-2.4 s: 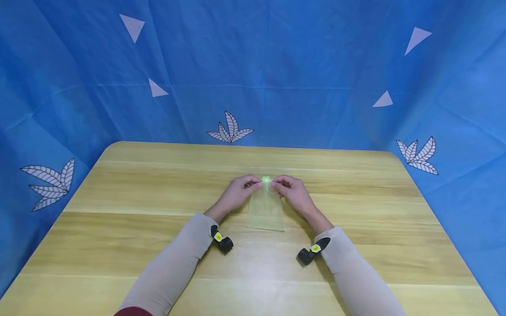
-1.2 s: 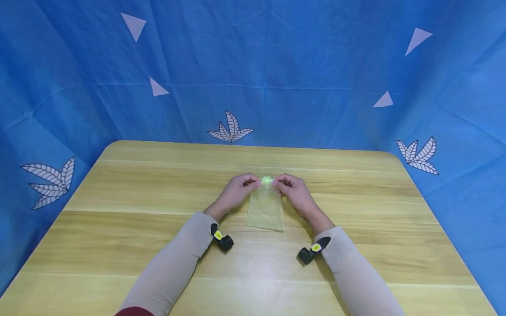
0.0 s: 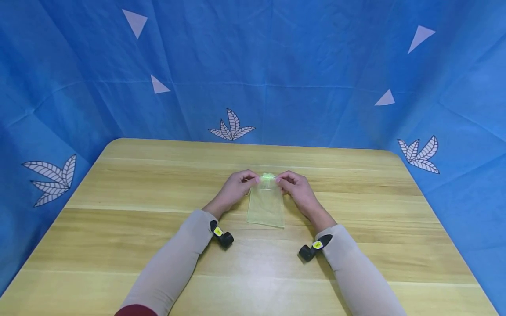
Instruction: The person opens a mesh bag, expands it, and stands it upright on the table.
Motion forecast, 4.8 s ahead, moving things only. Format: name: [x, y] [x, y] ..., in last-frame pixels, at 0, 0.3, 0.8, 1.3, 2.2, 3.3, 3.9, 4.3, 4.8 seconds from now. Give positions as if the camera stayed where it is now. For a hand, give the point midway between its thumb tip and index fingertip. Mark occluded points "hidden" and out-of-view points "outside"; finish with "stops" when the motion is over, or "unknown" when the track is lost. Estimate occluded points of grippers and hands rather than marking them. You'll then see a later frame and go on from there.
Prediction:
light green mesh drawstring bag: [266, 201] [266, 200] [266, 199] [265, 197] [264, 194] [266, 196] [263, 194] [263, 198] [255, 202]
left hand: [261, 179] [261, 179] [260, 177] [258, 175] [254, 172] [258, 176] [255, 172] [257, 175] [258, 175]
right hand: [277, 179] [278, 179] [279, 178] [281, 176] [284, 174] [282, 176] [290, 171] [288, 168] [277, 180]

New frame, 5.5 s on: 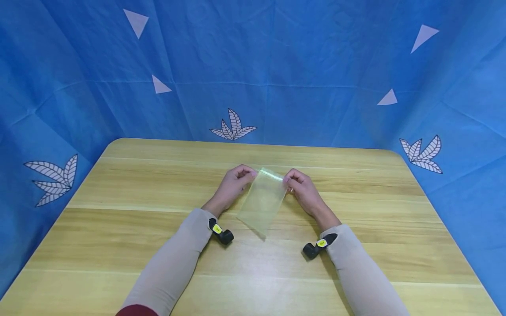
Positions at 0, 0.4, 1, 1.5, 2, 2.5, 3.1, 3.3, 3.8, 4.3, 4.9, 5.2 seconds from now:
light green mesh drawstring bag: [263, 202] [262, 204] [265, 213] [273, 218] [277, 220] [269, 219] [267, 218] [271, 215] [270, 208] stops
left hand: [258, 174] [257, 170] [264, 182] [263, 192] [264, 198] [261, 194] [259, 191] [259, 189] [259, 181] stops

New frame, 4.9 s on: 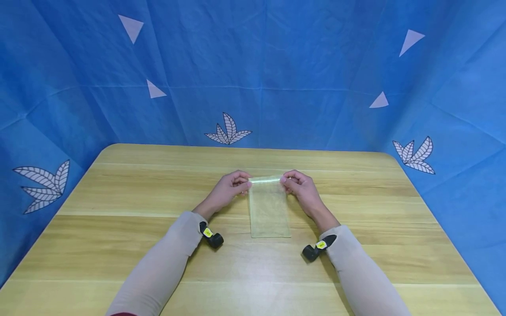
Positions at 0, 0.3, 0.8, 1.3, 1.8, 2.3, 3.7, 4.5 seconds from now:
light green mesh drawstring bag: [269, 207] [269, 208] [270, 209] [270, 208] [272, 209] [270, 206] [260, 193] [261, 186]
left hand: [253, 181] [253, 182] [252, 183] [252, 183] [254, 186] [253, 184] [242, 171] [244, 172]
right hand: [283, 178] [283, 178] [284, 179] [284, 179] [283, 178] [283, 177] [278, 190] [281, 188]

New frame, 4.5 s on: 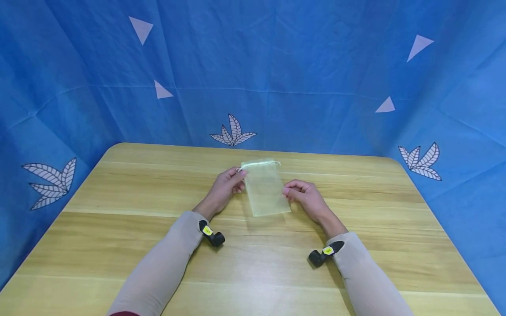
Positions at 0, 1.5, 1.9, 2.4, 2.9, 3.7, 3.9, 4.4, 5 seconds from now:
light green mesh drawstring bag: [265, 188] [270, 185] [268, 182] [272, 180] [271, 176] [269, 177] [269, 181] [269, 184] [269, 178]
left hand: [248, 173] [257, 184] [256, 182] [259, 183] [257, 176] [255, 171] stops
right hand: [285, 190] [289, 181] [284, 187] [288, 180] [288, 177] [288, 173] stops

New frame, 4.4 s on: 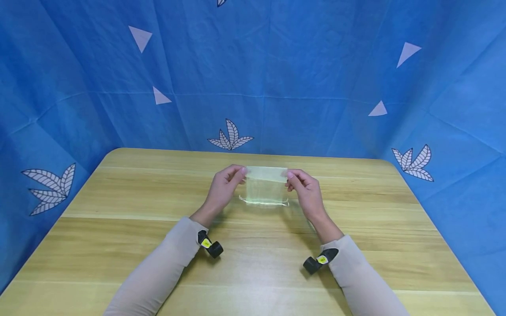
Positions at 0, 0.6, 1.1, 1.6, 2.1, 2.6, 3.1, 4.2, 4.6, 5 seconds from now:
light green mesh drawstring bag: [266, 186] [266, 180] [267, 184] [266, 191] [265, 195] [264, 199] [262, 197] [263, 206] [263, 209] [261, 209]
left hand: [249, 171] [252, 173] [251, 170] [251, 170] [253, 176] [258, 181] [259, 181] [264, 187] [266, 185] [264, 181]
right hand: [287, 173] [287, 174] [287, 172] [284, 177] [281, 179] [280, 182] [278, 182] [272, 188] stops

